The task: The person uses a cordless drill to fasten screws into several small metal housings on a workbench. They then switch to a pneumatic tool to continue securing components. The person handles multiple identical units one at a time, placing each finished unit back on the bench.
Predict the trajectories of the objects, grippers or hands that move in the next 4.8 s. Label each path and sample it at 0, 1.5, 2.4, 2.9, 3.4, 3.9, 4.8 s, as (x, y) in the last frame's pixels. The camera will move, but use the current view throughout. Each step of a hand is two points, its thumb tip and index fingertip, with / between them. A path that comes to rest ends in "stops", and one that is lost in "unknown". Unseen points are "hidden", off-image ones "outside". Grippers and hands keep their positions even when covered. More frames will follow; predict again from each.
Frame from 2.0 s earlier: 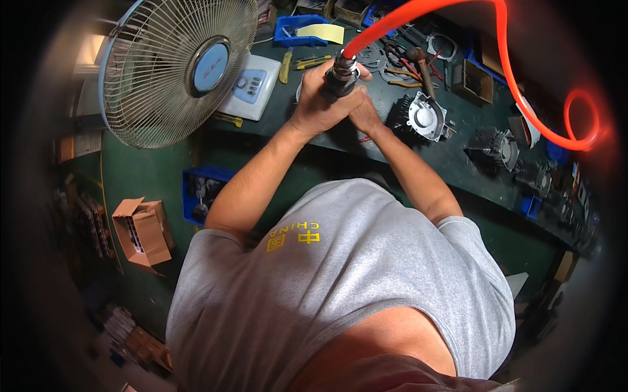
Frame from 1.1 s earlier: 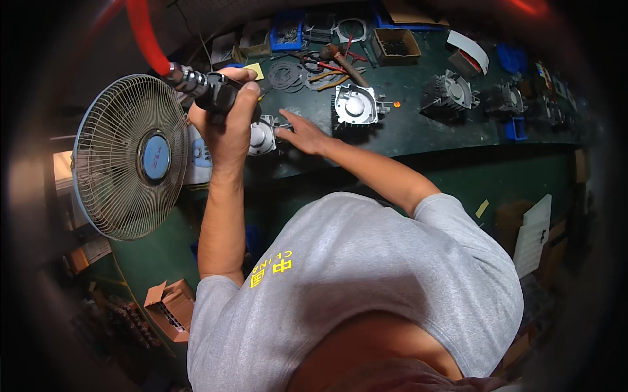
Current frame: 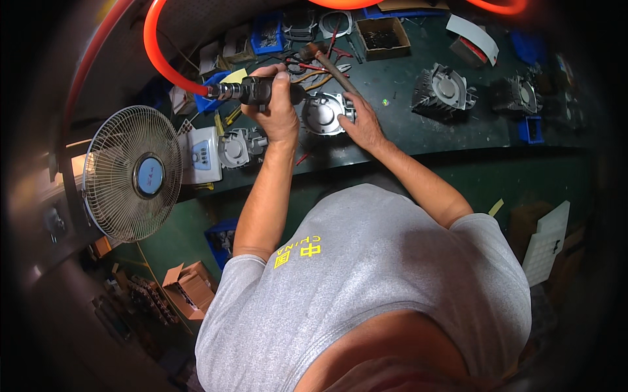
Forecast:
black pneumatic screwdriver with orange hose: (260, 91) (263, 118) (256, 140) (279, 136) (274, 126) (256, 115) (250, 129)
left hand: (284, 75)/(276, 68) (288, 104)/(280, 96) (286, 123)/(274, 116) (311, 123)/(301, 117) (303, 114)/(294, 107) (286, 100)/(276, 91) (272, 110)/(262, 104)

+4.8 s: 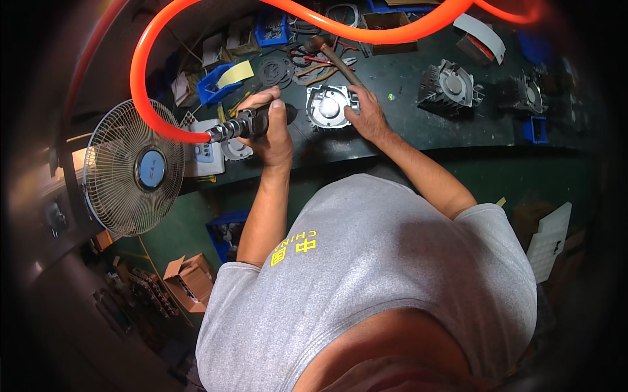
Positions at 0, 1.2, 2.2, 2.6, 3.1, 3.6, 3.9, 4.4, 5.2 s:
black pneumatic screwdriver with orange hose: (255, 122) (279, 88) (300, 106) (339, 106) (335, 96) (351, 75) (332, 88) (349, 117) (335, 116)
left hand: (278, 102)/(267, 96) (310, 79)/(307, 70) (331, 98)/(323, 88) (361, 108)/(362, 95) (362, 100)/(360, 90) (375, 81)/(363, 64) (350, 96)/(342, 80) (366, 128)/(356, 111) (358, 131)/(355, 119)

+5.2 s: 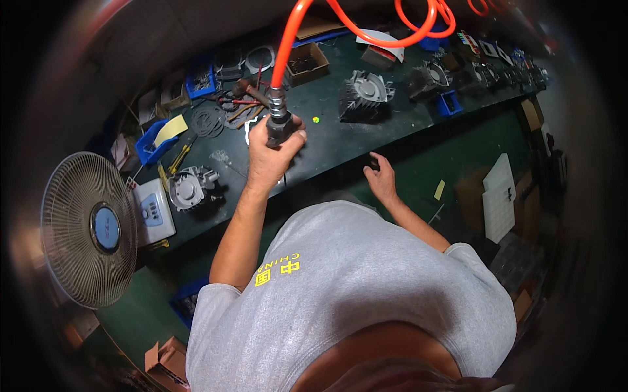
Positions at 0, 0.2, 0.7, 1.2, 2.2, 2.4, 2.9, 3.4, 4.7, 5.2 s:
black pneumatic screwdriver with orange hose: (280, 127) (285, 100) (352, 46) (365, 42) (379, 31) (384, 35) (371, 55) (370, 65) (382, 67) (360, 52)
left hand: (303, 134)/(297, 126) (315, 106)/(311, 97) (373, 43)/(366, 39) (380, 40)/(377, 37) (395, 41)/(393, 39) (398, 43)/(398, 41) (384, 55)/(384, 52) (384, 64)/(381, 58) (396, 71)/(393, 63) (371, 50)/(370, 44)
right hand: (366, 167)/(371, 153) (380, 147)/(386, 135) (375, 94)/(383, 76) (370, 94)/(373, 78) stops

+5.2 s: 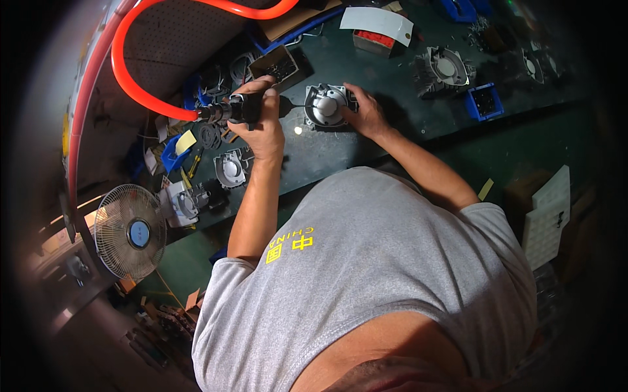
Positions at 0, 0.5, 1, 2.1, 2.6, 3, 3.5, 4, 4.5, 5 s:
black pneumatic screwdriver with orange hose: (247, 108) (257, 112) (264, 79) (255, 76) (264, 76) (285, 68) stops
left hand: (270, 92)/(267, 84) (281, 94)/(273, 87) (296, 77)/(293, 71) (287, 70)/(284, 67) (292, 73)/(293, 65) (281, 86)/(263, 87) (285, 83)/(269, 91) (271, 78)/(288, 93) (303, 71)/(279, 64) (310, 68)/(306, 64)
right hand: (342, 109)/(347, 85) (341, 110)/(347, 85) (341, 109)/(348, 86) (342, 108)/(347, 84) (297, 110)/(292, 80) (297, 100)/(291, 74) (297, 101)/(291, 74) (297, 101)/(290, 75) (298, 100)/(293, 79) (340, 102)/(337, 83)

